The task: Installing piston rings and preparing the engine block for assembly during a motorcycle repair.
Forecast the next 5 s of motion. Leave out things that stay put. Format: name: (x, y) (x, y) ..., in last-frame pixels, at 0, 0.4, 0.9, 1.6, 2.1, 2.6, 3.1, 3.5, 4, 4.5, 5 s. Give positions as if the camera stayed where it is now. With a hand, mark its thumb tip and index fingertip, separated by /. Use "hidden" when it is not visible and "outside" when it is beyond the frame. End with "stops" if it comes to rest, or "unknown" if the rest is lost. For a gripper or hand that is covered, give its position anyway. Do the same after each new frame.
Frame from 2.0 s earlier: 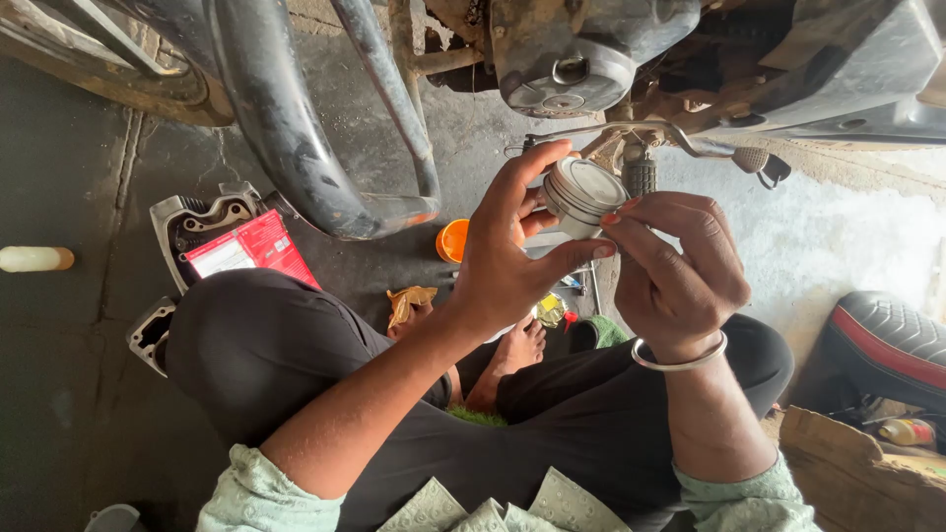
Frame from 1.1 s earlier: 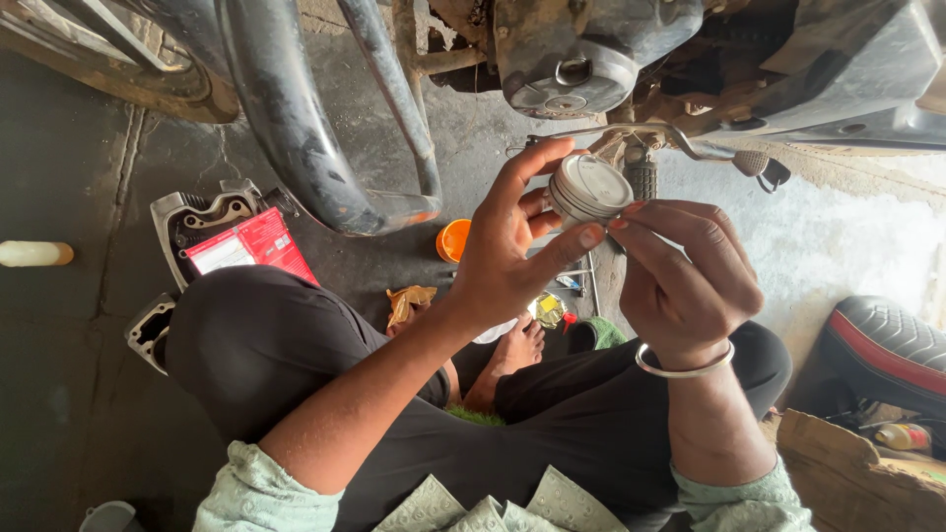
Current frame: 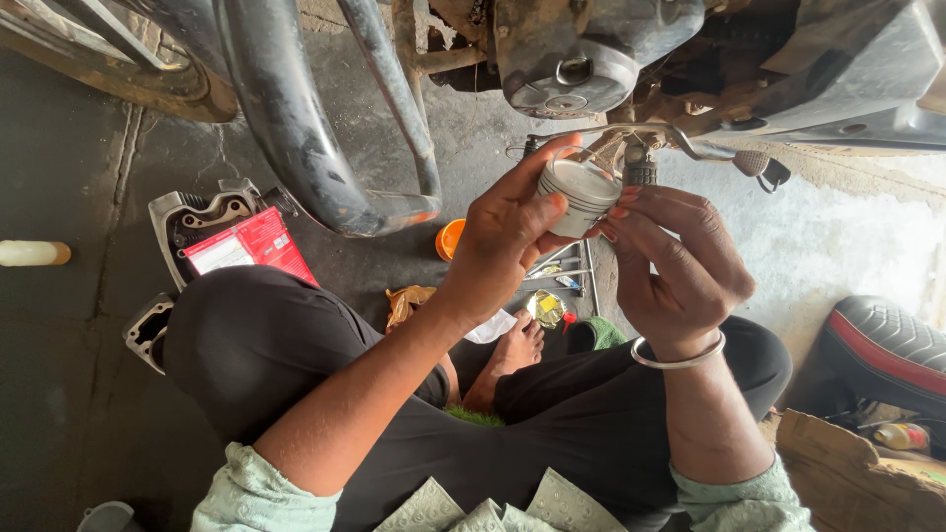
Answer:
left hand: (557, 201)/(575, 139) (561, 207)/(577, 146) (561, 203)/(582, 140) (565, 208)/(556, 136) (561, 208)/(557, 154) (566, 208)/(566, 137) (563, 205)/(567, 157) (571, 216)/(580, 150) (571, 218)/(582, 168) (569, 216)/(572, 151) (570, 218)/(576, 152)
right hand: (614, 210)/(620, 208) (603, 214)/(618, 208) (608, 209)/(619, 204) (605, 208)/(615, 200) (608, 205)/(619, 200) (603, 208)/(610, 201) (607, 209)/(621, 205) (600, 212)/(609, 204) (595, 215)/(606, 207) stops

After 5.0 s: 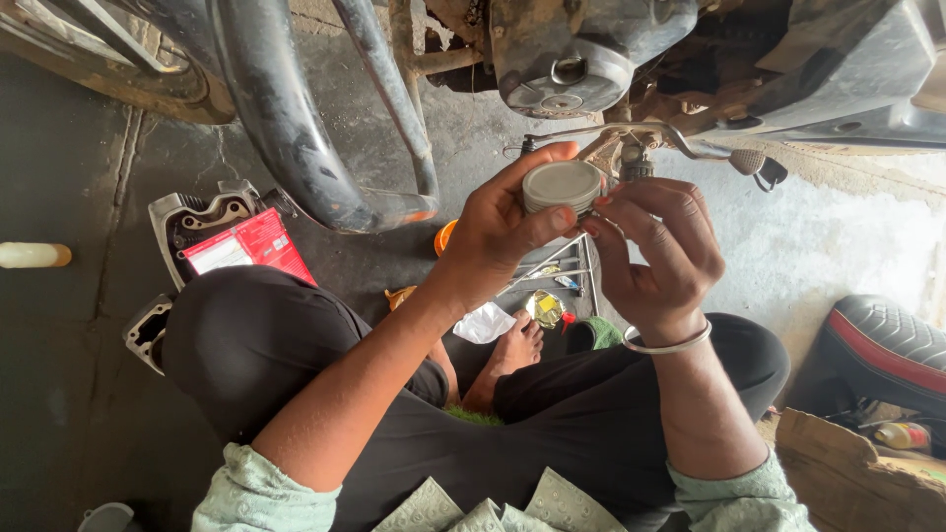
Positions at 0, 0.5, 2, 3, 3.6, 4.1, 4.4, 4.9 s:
silver piston: (563, 192) (573, 191) (579, 237) (598, 252) (600, 259) (598, 258) (580, 239) (570, 229)
thin steel oil ring: (566, 185) (574, 189) (583, 232) (602, 247) (605, 255) (603, 254) (586, 233) (574, 227)
left hand: (567, 213)/(573, 148) (561, 213)/(577, 156) (535, 193)/(611, 202) (559, 214)/(615, 223) (557, 217)/(618, 232) (559, 222)/(621, 231) (546, 205)/(607, 194) (565, 216)/(594, 195)
right hand: (587, 210)/(604, 202) (593, 207)/(635, 197) (588, 253)/(623, 212) (645, 266)/(639, 240) (653, 274)/(646, 238) (651, 268)/(640, 249) (621, 240)/(627, 220) (611, 226)/(618, 218)

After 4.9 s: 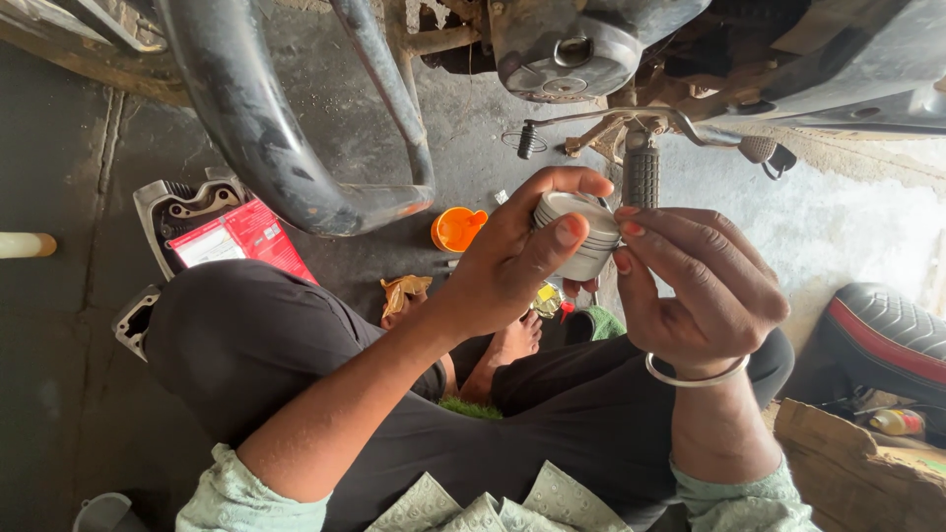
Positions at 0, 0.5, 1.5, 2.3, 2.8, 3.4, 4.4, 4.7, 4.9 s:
silver piston: (578, 233) (578, 233) (573, 209) (554, 201) (552, 206) (573, 211) stops
left hand: (573, 223)/(605, 195) (544, 189)/(611, 192) (538, 167)/(591, 150) (504, 145)/(569, 180) (509, 152)/(580, 178) (550, 169)/(592, 187) (527, 158)/(603, 180) (522, 156)/(599, 186) (516, 151)/(596, 188)
right hand: (623, 232)/(632, 225) (605, 235)/(628, 218) (598, 211)/(614, 200) (578, 214)/(597, 201) (576, 217)/(586, 205) (587, 219)/(607, 197) (602, 235)/(609, 197) (610, 233)/(615, 196) (604, 235)/(612, 204)

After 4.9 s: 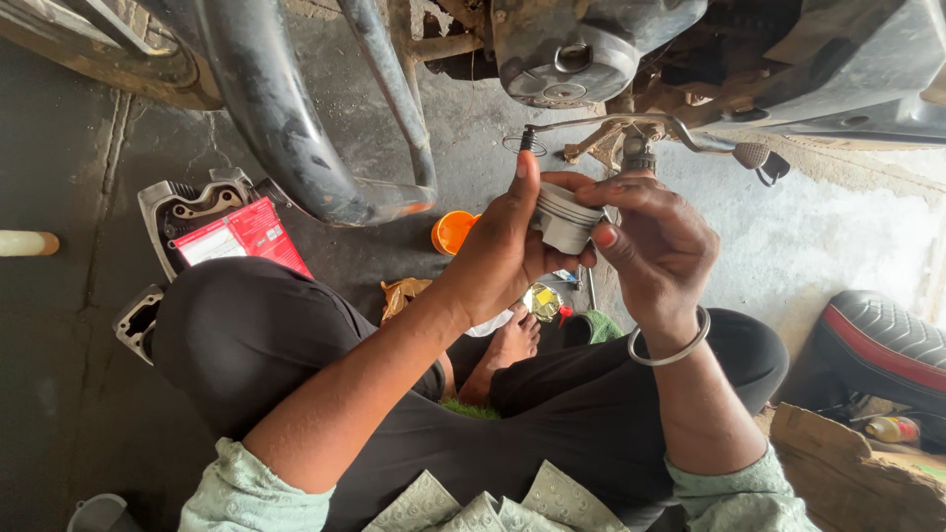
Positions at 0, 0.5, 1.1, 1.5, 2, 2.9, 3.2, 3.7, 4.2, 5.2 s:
silver piston: (566, 219) (566, 223) (568, 225) (564, 216) (618, 288) (623, 246) (589, 195) (583, 182) (573, 184) (546, 157)
left hand: (516, 157)/(592, 193) (514, 159)/(592, 197) (518, 169)/(586, 197) (502, 162)/(587, 192) (553, 240)/(639, 264) (578, 249)/(623, 200) (592, 229)/(585, 143) (603, 240)/(580, 133) (603, 231)/(571, 129) (562, 169)/(529, 110)
right hand: (600, 235)/(607, 205) (599, 234)/(610, 204) (596, 241)/(610, 212) (572, 273)/(638, 187) (641, 326)/(750, 269) (632, 289)/(725, 251) (591, 224)/(659, 182) (611, 218)/(606, 164) (604, 226)/(585, 181) (522, 228)/(526, 222)

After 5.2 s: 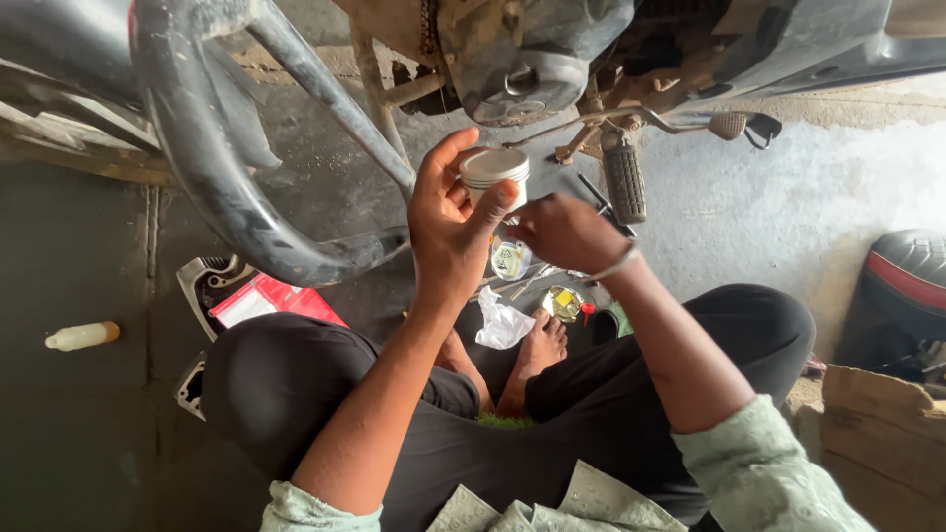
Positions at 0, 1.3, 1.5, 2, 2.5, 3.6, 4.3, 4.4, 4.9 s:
silver piston: (495, 177) (483, 182) (483, 182) (478, 182) (491, 188) (519, 279) (513, 265) (513, 265) (520, 276)
bright-edged piston ring: hidden hidden hidden hidden (505, 254) (583, 240) (581, 223) (581, 224) (595, 234)
left hand: (509, 189)/(472, 134) (469, 162)/(473, 152) (467, 163)/(473, 157) (466, 163)/(470, 159) (463, 164)/(482, 154) (551, 248)/(557, 266) (552, 234)/(551, 232) (552, 237)/(552, 235) (563, 262)/(564, 247)
right hand: (507, 236)/(511, 228) (537, 228)/(528, 231) (516, 250)/(516, 247) (523, 260)/(528, 253) (518, 239)/(520, 238) (623, 250)/(620, 231) (627, 243)/(613, 226) (626, 244)/(615, 225) (632, 248)/(622, 228)

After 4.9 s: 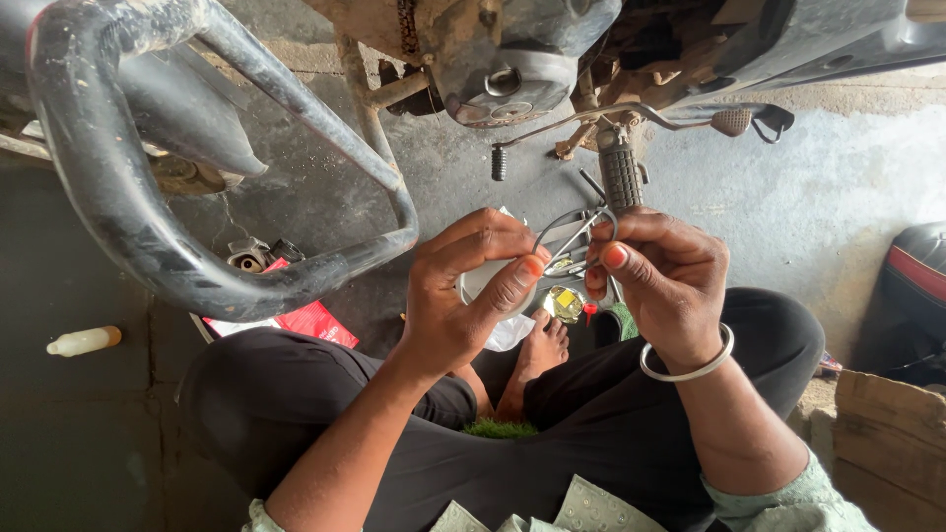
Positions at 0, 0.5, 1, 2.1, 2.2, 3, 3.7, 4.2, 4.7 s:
silver piston: (497, 287) (495, 292) (515, 297) (479, 256) (479, 254) (473, 242) (502, 244) (504, 242) (509, 226)
black piston ring: hidden hidden hidden hidden hidden hidden (548, 234) (522, 235) (572, 185)
left hand: (540, 272)/(541, 256) (544, 284)/(545, 269) (550, 289)/(566, 270) (454, 209)/(494, 195) (451, 200)/(494, 196) (426, 181)/(486, 179) (491, 190)/(520, 199) (504, 210)/(518, 206) (507, 212)/(501, 176)
right hand: (615, 254)/(605, 233) (619, 254)/(603, 233) (609, 227)/(594, 202) (520, 260)/(522, 254) (509, 280)/(520, 250) (499, 232)/(485, 207) (571, 209)/(582, 190) (540, 241)/(554, 222) (595, 191)/(602, 183)

